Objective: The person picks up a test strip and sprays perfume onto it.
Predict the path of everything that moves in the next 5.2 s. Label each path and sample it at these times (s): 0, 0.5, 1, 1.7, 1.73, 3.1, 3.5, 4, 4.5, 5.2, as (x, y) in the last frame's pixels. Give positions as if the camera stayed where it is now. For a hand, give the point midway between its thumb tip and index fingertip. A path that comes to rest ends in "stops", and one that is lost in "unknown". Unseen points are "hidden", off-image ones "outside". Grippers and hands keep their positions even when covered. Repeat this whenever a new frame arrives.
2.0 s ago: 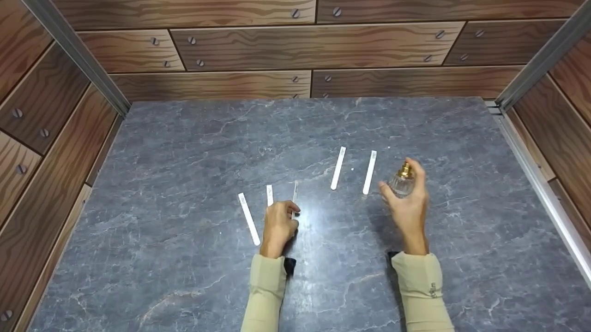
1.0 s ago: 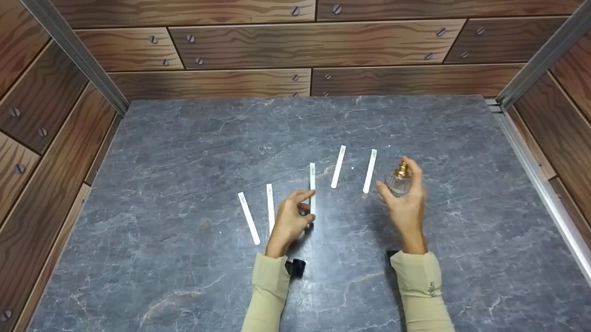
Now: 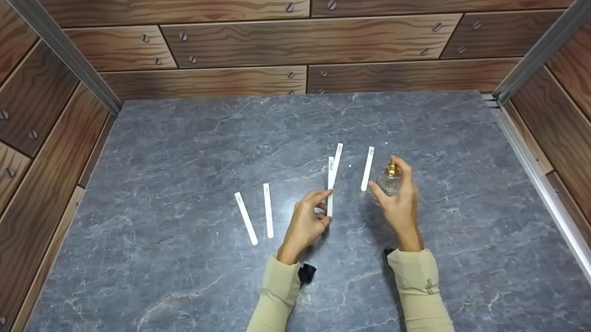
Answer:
glass perfume bottle with gold sprayer: (391, 178) (389, 179) (393, 178) (394, 179) (394, 179) (407, 178) stops
white paper test strip: (331, 187) (333, 187) (333, 187) (330, 186) (330, 186) (344, 173) (347, 169) (348, 167) (352, 160) (349, 161)
left hand: (337, 207) (340, 208) (340, 208) (338, 207) (337, 207) (349, 193) (353, 190) (353, 187) stops
right hand: (388, 175) (386, 176) (390, 175) (392, 175) (392, 175) (404, 173) stops

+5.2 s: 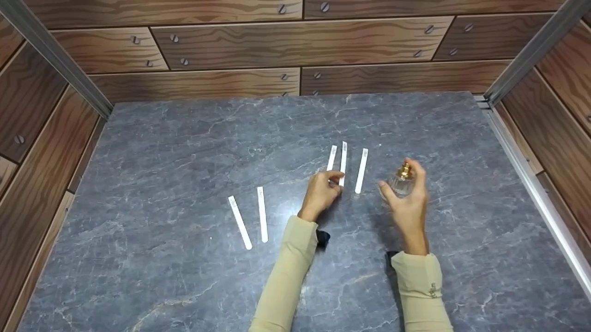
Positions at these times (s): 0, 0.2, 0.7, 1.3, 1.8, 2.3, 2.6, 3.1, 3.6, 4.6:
glass perfume bottle with gold sprayer: (403, 181) (402, 180) (402, 180) (399, 180) (399, 180) (398, 180) (399, 181) (395, 180) (390, 181) (391, 182)
left hand: (347, 186) (347, 184) (343, 185) (335, 187) (325, 192) (307, 198) (292, 201) (269, 207) (269, 214) (273, 217)
right hand: (400, 176) (400, 176) (398, 176) (396, 176) (396, 176) (395, 176) (395, 176) (392, 176) stops

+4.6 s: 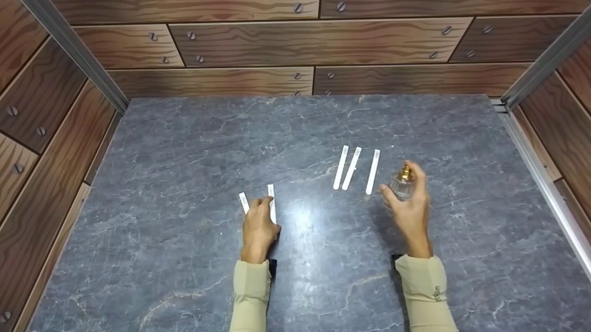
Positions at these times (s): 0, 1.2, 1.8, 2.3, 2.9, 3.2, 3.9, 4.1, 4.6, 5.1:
white paper test strip: (272, 210) (283, 211) (281, 209) (298, 193) (332, 193) (335, 191) (348, 191) (348, 190) (337, 184) (338, 186)
left hand: (283, 215) (283, 219) (287, 220) (303, 208) (334, 209) (339, 209) (347, 210) (347, 208) (342, 205) (341, 208)

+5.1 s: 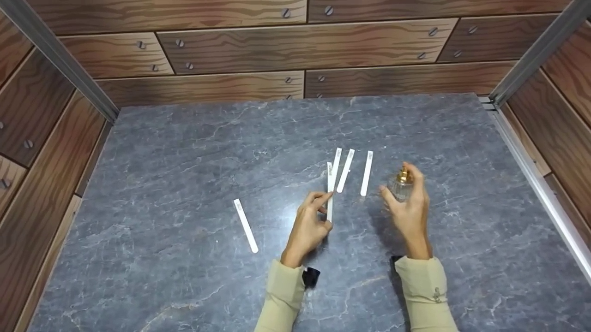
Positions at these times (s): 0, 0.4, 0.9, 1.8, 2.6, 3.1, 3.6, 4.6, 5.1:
white paper test strip: (330, 192) (323, 181) (326, 172) (325, 164) stops
left hand: (336, 210) (329, 200) (333, 191) (330, 181) (332, 178) (331, 175) (327, 173) (318, 176) (304, 180)

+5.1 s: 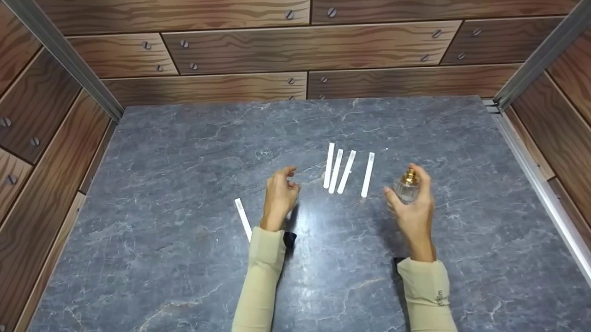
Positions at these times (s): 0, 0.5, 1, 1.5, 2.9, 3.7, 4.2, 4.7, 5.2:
white paper test strip: (246, 223) (246, 223) (246, 223) (246, 223) (243, 221) (255, 219) (249, 211) (265, 190) (295, 191)
left hand: (305, 181) (295, 192) (279, 203) (260, 213) (252, 221) (261, 233) (263, 224) (276, 207) (309, 208)

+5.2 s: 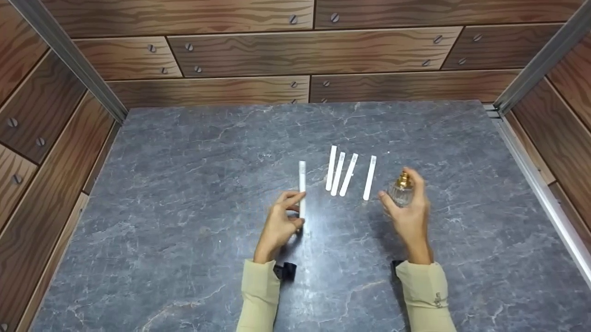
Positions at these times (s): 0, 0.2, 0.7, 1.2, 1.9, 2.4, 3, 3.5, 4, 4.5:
white paper test strip: (302, 191) (310, 192) (320, 193) (329, 196) (333, 195) (332, 195) (327, 192) (328, 188) (332, 184) (341, 181)
left hand: (311, 210) (317, 210) (326, 211) (335, 213) (337, 215) (337, 215) (334, 212) (335, 207) (341, 204) (348, 201)

